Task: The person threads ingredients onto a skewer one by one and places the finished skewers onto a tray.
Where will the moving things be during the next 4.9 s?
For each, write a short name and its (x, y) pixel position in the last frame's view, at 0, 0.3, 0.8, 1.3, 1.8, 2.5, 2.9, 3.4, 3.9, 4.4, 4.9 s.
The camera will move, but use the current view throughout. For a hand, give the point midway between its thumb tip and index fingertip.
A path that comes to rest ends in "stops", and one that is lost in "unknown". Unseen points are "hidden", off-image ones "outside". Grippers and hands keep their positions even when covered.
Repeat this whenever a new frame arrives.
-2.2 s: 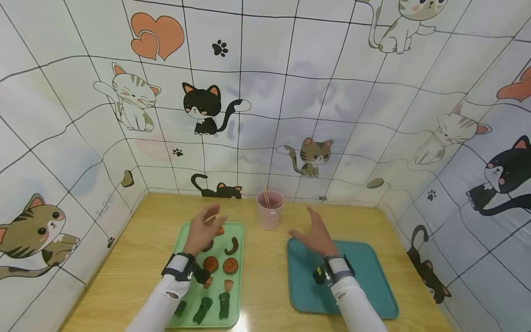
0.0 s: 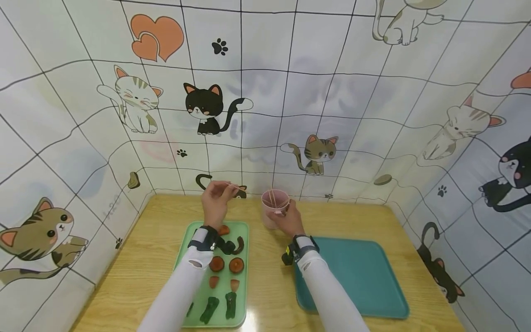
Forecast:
wooden skewer: (251, 195) (247, 193) (243, 193) (259, 219) (265, 235) (264, 245) (263, 246) (267, 246) stops
left hand: (235, 185) (228, 182) (217, 183) (230, 201) (242, 217) (242, 225) (242, 222) (216, 213) (205, 232) (202, 242) (201, 243)
right hand: (280, 206) (281, 206) (289, 206) (288, 226) (278, 251) (283, 271) (285, 271) (289, 268) stops

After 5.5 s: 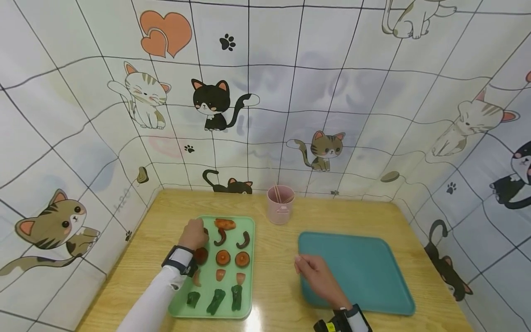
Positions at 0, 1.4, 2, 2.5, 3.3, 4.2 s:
curved brown octopus tentacle: (206, 233) (232, 219) (240, 220) (243, 219) (244, 221) (261, 231)
left hand: (205, 235) (235, 220) (242, 221) (244, 221) (246, 224) (262, 236)

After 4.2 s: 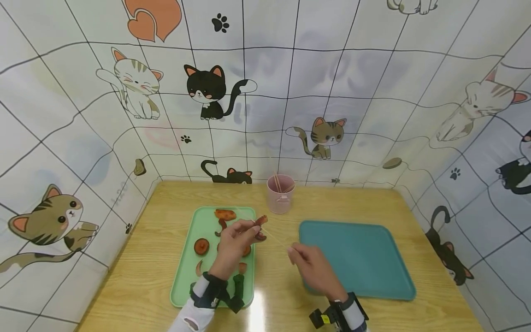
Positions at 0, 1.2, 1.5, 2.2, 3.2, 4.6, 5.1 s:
curved brown octopus tentacle: (260, 225) (271, 235) (271, 235) (279, 237) (282, 239) (284, 237) (280, 242)
curved brown octopus tentacle: (222, 226) (222, 226) (222, 226) hidden (224, 228) (226, 215) (234, 213)
left hand: (262, 228) (272, 238) (272, 236) (235, 215) (226, 224) (229, 213) (235, 212)

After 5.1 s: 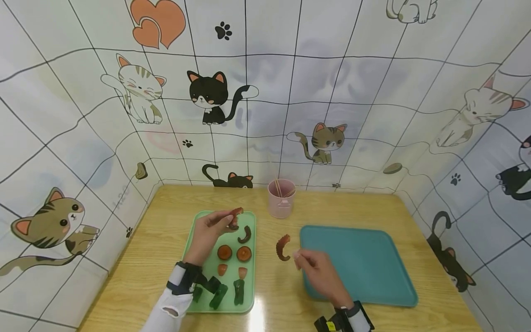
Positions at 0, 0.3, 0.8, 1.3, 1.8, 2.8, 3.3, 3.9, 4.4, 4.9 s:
wooden skewer: (275, 240) (274, 242) (273, 244) (268, 245) (265, 246) (273, 241) (275, 243) stops
curved brown octopus tentacle: (281, 246) (280, 249) (279, 249) (275, 250) (271, 250) (279, 247) (281, 248) stops
curved brown octopus tentacle: (235, 217) (235, 217) (239, 221) (248, 231) (256, 239) (262, 236) (265, 237) stops
left hand: (236, 215) (238, 217) (240, 221) (249, 232) (257, 240) (247, 226) (250, 229) (250, 239) (248, 235) (244, 229)

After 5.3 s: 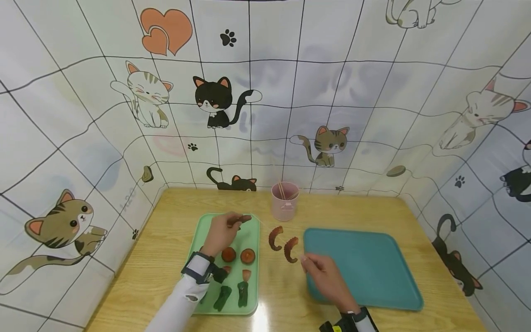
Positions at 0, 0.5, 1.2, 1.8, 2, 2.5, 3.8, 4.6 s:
wooden skewer: (283, 243) (282, 245) (278, 250) (275, 252) (274, 252) (270, 251) (330, 240) (382, 254)
curved brown octopus tentacle: (289, 249) (288, 251) (284, 257) (282, 259) (281, 259) (277, 257) (334, 249) (385, 265)
curved brown octopus tentacle: (274, 238) (272, 241) (268, 246) (266, 249) (264, 248) (261, 246) (323, 234) (377, 249)
curved brown octopus tentacle: (242, 219) (240, 220) (240, 223) (241, 228) (242, 229) (248, 234) (315, 219) (371, 237)
left hand: (245, 220) (241, 222) (241, 227) (242, 230) (244, 232) (248, 237) (298, 257) (309, 259)
right hand: (306, 265) (307, 267) (303, 273) (301, 275) (301, 274) (296, 272) (347, 263) (398, 280)

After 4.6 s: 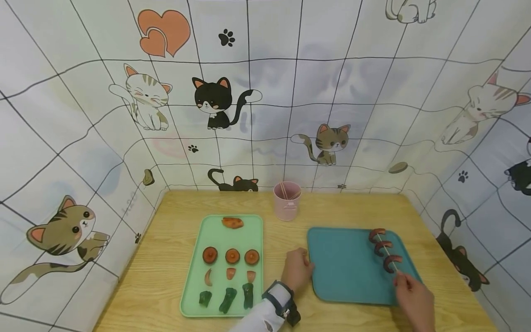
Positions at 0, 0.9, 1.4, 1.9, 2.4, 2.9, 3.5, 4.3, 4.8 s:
wooden skewer: (387, 253) (403, 263) (399, 265) (398, 266) (401, 272) stops
curved brown octopus tentacle: (390, 263) (405, 273) (404, 277) stops
curved brown octopus tentacle: (381, 247) (395, 258) (393, 261) stops
curved brown octopus tentacle: (375, 235) (389, 245) stops
left hand: (313, 258) (315, 260) (314, 260) (314, 261) (304, 245) (274, 207) (272, 177) (281, 169) (279, 167)
right hand: (403, 277) (426, 291) (422, 297) (422, 298) (384, 252) (334, 218) (303, 202) (290, 197) (290, 197)

